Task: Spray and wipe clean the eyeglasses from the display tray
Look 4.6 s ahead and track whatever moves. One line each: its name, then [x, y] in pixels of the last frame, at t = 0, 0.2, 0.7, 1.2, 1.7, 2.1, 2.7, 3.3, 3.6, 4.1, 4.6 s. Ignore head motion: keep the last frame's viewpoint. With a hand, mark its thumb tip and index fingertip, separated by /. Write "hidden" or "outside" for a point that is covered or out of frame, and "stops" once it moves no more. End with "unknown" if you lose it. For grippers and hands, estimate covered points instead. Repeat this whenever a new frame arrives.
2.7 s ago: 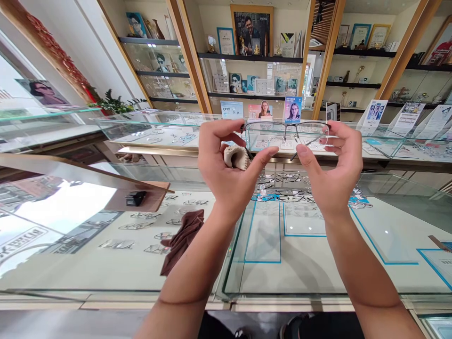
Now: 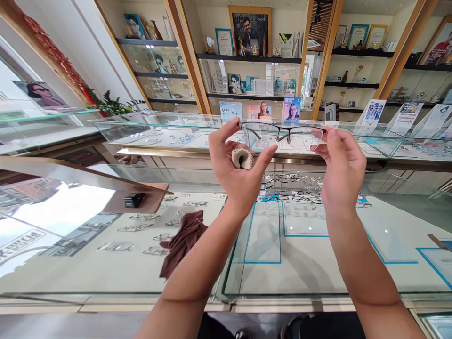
dark half-rim eyeglasses: [284, 133] [284, 133] [286, 134] [284, 135] [282, 139] [283, 136] [280, 137] [276, 162] [274, 164] [288, 155] [292, 181]
beige cleaning cloth: [242, 158] [242, 158] [244, 159] [240, 159] [239, 162] [239, 161] [262, 182] [265, 195] [264, 195] [247, 157] [245, 171]
left hand: [276, 148]/[240, 120] [276, 148]/[241, 118] [276, 149]/[242, 121] [280, 153]/[242, 120] [280, 149]/[237, 128] [281, 149]/[237, 125] [263, 131]/[257, 133] [284, 149]/[282, 162] [283, 147]/[283, 162] [263, 162]/[257, 167] [258, 166]/[250, 168]
right hand: [329, 134]/[317, 131] [330, 132]/[318, 132] [331, 131]/[317, 130] [329, 132]/[315, 129] [321, 135]/[308, 135] [328, 134]/[313, 131] [317, 139]/[300, 129] [284, 164]/[277, 152] [283, 168]/[275, 159] [294, 157]/[293, 160] [292, 179]/[290, 184]

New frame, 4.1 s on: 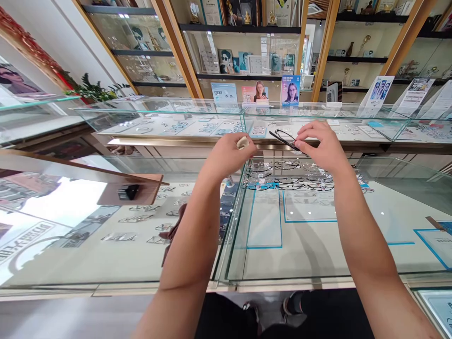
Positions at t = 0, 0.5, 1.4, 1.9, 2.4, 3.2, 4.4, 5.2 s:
dark half-rim eyeglasses: [288, 140] [292, 168] hidden hidden hidden hidden hidden hidden
thin-rimmed eyeglasses with black temple tips: hidden hidden hidden [286, 163] [284, 149] [285, 135] [278, 135] [301, 149]
beige cleaning cloth: [243, 143] [242, 159] [242, 170] [239, 173] [238, 175] [243, 177] [261, 148] [244, 136]
left hand: [261, 148]/[255, 154] [256, 153]/[246, 155] [260, 156]/[247, 157] [262, 162]/[247, 158] [260, 169]/[249, 161] [263, 171]/[251, 167] [280, 136]/[273, 149] [254, 128]/[259, 133]
right hand: [294, 142]/[294, 146] [292, 166]/[290, 171] [286, 168]/[287, 170] [284, 160]/[285, 162] [285, 144]/[283, 156] [303, 140]/[286, 148] [287, 137]/[279, 141] [299, 147]/[305, 151]

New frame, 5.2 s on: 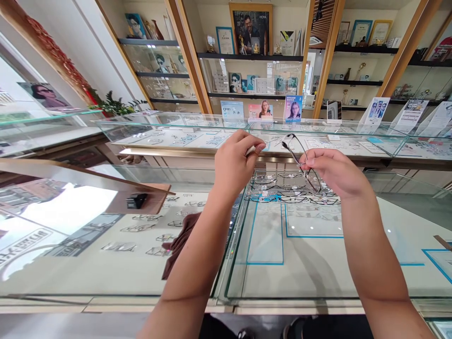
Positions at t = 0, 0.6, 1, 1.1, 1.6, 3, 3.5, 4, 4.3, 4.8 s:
thin-rimmed eyeglasses with black temple tips: [304, 164] [312, 144] [311, 141] [319, 137] [321, 133] [333, 128] [331, 131] [290, 177] [283, 198] [278, 201]
beige cleaning cloth: [251, 151] [262, 161] [272, 179] [272, 179] [259, 170] [221, 190] [233, 199] [251, 211] [258, 222] [257, 222]
small white spray bottle: hidden hidden [230, 185] [230, 185] [230, 185] [230, 185] [227, 183] [241, 201] [245, 210] [258, 211]
left hand: [260, 144]/[264, 148] [278, 158]/[276, 164] [290, 149]/[282, 158] [287, 146]/[278, 155] [264, 144]/[258, 149] [223, 182]/[220, 182] [238, 184]/[233, 183] [240, 172]/[250, 196] [246, 178]/[252, 208] [265, 192]/[262, 217]
right hand: [302, 162]/[308, 166] [312, 145]/[315, 150] [313, 142]/[312, 147] [319, 137]/[316, 144] [321, 132]/[318, 142] [337, 129]/[327, 135] [335, 127]/[334, 137] [287, 179]/[292, 182] [277, 200]/[283, 203] [278, 203]/[282, 205]

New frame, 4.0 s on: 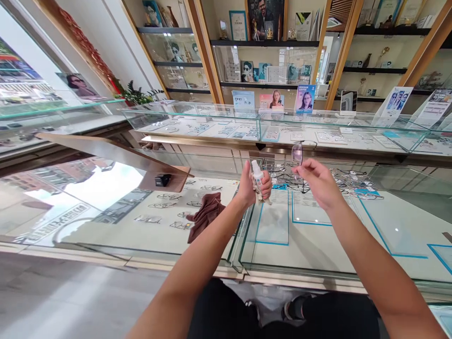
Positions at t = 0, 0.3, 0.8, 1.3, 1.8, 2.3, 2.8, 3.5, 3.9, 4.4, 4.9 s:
thin-rimmed eyeglasses with black temple tips: [299, 165] [291, 185] [286, 187] [295, 182] [298, 181] [296, 180] [300, 177] [297, 180] [297, 180] [298, 179] [293, 183]
beige cleaning cloth: [261, 195] [267, 205] [266, 205] [267, 201] [256, 190] [246, 180] [237, 172] [281, 197] [280, 195] [280, 194] [282, 201]
small white spray bottle: [257, 177] [261, 184] [270, 189] [274, 186] [239, 169] [238, 171] [239, 172] stops
left hand: [253, 158]/[260, 182] [258, 163]/[262, 192] [274, 178]/[270, 201] [278, 180]/[274, 194] [245, 172]/[241, 174] [246, 175]/[239, 175] [236, 163]/[228, 159] [284, 186]/[282, 188] [283, 184]/[280, 184] [283, 183]/[284, 183] [288, 188]/[283, 188]
right hand: [297, 166]/[301, 170] [286, 186]/[291, 189] [287, 188]/[290, 192] [295, 181]/[297, 185] [297, 178]/[300, 182] [296, 179]/[298, 182] [300, 176]/[302, 180] [296, 178]/[299, 183] [295, 178]/[298, 182] [296, 177]/[298, 181] [293, 180]/[294, 183]

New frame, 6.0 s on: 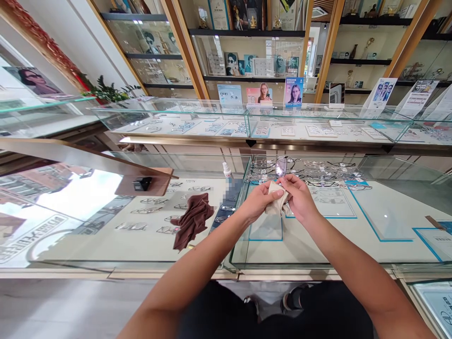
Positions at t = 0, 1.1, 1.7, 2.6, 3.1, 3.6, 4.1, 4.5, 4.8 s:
thin-rimmed eyeglasses with black temple tips: [281, 179] [282, 180] [282, 179] [281, 181] [279, 180] [277, 183] [278, 185] [273, 189] [273, 189]
beige cleaning cloth: [277, 198] [279, 199] [279, 200] [280, 198] [276, 198] [271, 199] [269, 196] [261, 188] [260, 189]
left hand: [285, 190]/[281, 190] [283, 193]/[280, 197] [287, 195]/[283, 198] [287, 197]/[283, 195] [281, 184]/[276, 195] [279, 183]/[277, 192] [269, 175]/[268, 191] [255, 166]/[259, 180] [256, 168]/[254, 182]
right hand: [279, 177]/[282, 182] [281, 177]/[284, 181] [281, 178]/[284, 183] [281, 178]/[285, 182] [280, 180]/[283, 185] [276, 182]/[279, 187] [279, 178]/[281, 184] [273, 186]/[275, 191] [272, 186]/[275, 192]

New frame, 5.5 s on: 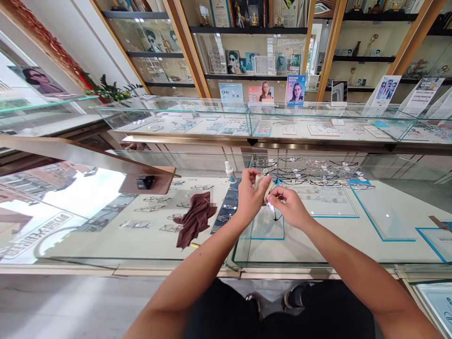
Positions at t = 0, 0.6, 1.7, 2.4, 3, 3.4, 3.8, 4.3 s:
thin-rimmed eyeglasses with black temple tips: [269, 196] [270, 196] [271, 198] [272, 197] [289, 180] [280, 187] [291, 179] [311, 170]
beige cleaning cloth: [263, 185] [269, 185] [273, 186] [272, 187] [267, 173] [275, 169] [278, 183] [281, 204]
left hand: [269, 177]/[260, 175] [269, 177]/[260, 186] [268, 176]/[266, 191] [268, 175]/[266, 189] [255, 164]/[267, 169] [278, 191]/[291, 180] [272, 191]/[286, 181] [281, 191]/[278, 206]
right hand: [265, 194]/[270, 202] [267, 195]/[273, 203] [267, 199]/[266, 202] [270, 196]/[268, 202] [289, 178]/[290, 185] [276, 186]/[281, 196] [291, 174]/[293, 185] [311, 163]/[308, 173]

